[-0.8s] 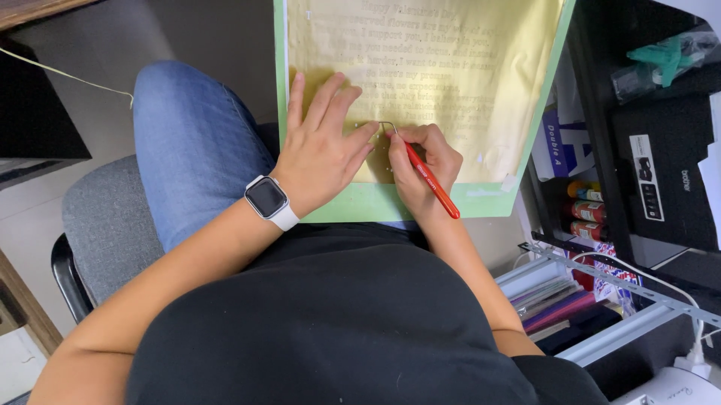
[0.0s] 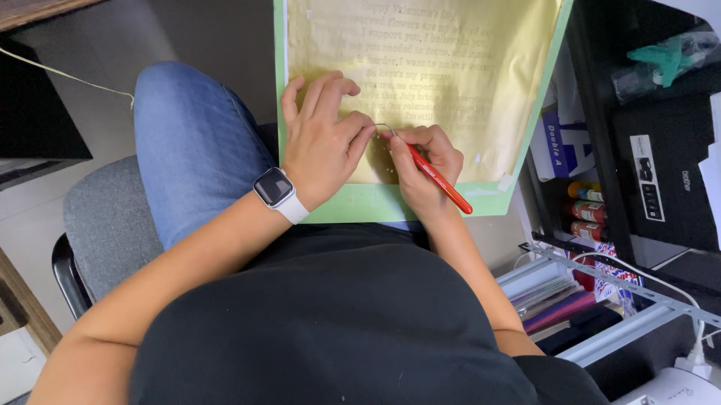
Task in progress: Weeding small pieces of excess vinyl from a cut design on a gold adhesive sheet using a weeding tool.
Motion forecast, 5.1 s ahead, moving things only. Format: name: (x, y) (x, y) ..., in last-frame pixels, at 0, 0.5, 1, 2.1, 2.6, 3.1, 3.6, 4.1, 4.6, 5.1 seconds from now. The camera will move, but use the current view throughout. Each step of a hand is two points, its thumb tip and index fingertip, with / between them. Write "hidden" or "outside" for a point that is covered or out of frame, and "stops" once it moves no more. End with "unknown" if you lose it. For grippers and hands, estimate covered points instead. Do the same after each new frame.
left hand: (372, 123)/(363, 134) (368, 118)/(360, 127) (366, 123)/(360, 125) (373, 118)/(366, 124) (370, 117)/(362, 125) (377, 123)/(373, 106) (381, 122)/(371, 102) (380, 122)/(372, 114) (383, 117)/(378, 120) (376, 115)/(374, 120)

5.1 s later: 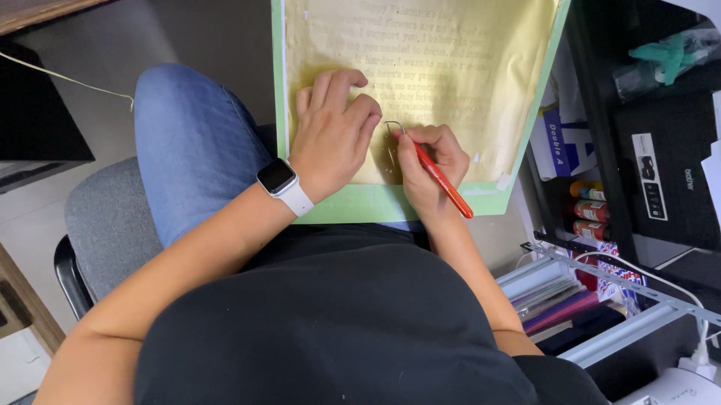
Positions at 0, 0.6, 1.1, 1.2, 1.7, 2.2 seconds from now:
red-handled weeding tool: (438, 177) (433, 177) (458, 161) (466, 158) (436, 183) (434, 182)
left hand: (373, 115)/(372, 120) (380, 124)/(372, 113) (377, 122)/(370, 125) (378, 117)/(370, 125) (386, 128)/(378, 117) (383, 128)/(378, 118)
right hand: (404, 135)/(410, 145) (399, 137)/(402, 147) (419, 127)/(425, 133) (429, 124)/(433, 130) (409, 140)/(411, 147) (406, 140)/(406, 143)

